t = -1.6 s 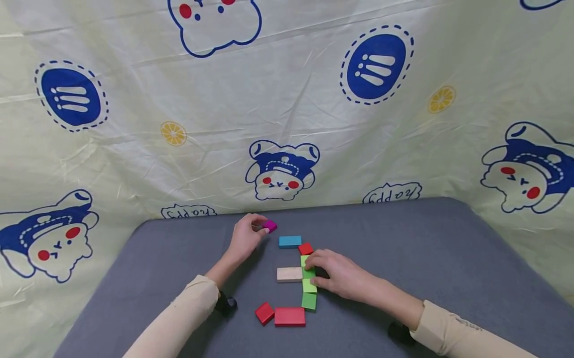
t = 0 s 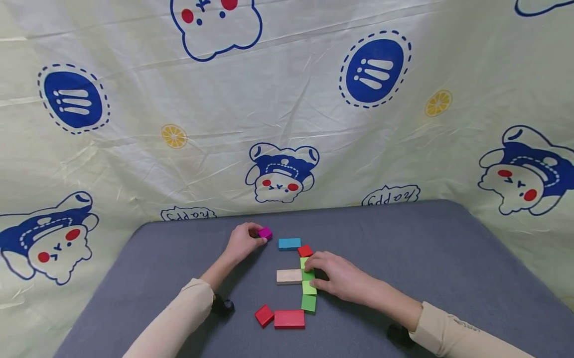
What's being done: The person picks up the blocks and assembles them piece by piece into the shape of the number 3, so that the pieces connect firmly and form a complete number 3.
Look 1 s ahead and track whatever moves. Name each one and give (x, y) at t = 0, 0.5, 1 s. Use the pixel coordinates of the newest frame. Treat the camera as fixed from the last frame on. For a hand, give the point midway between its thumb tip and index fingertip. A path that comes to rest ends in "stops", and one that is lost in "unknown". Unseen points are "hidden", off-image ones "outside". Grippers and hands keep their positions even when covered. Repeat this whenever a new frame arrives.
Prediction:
small magenta block: (265, 233) (268, 242) (270, 245)
left hand: (275, 233) (278, 243) (280, 245)

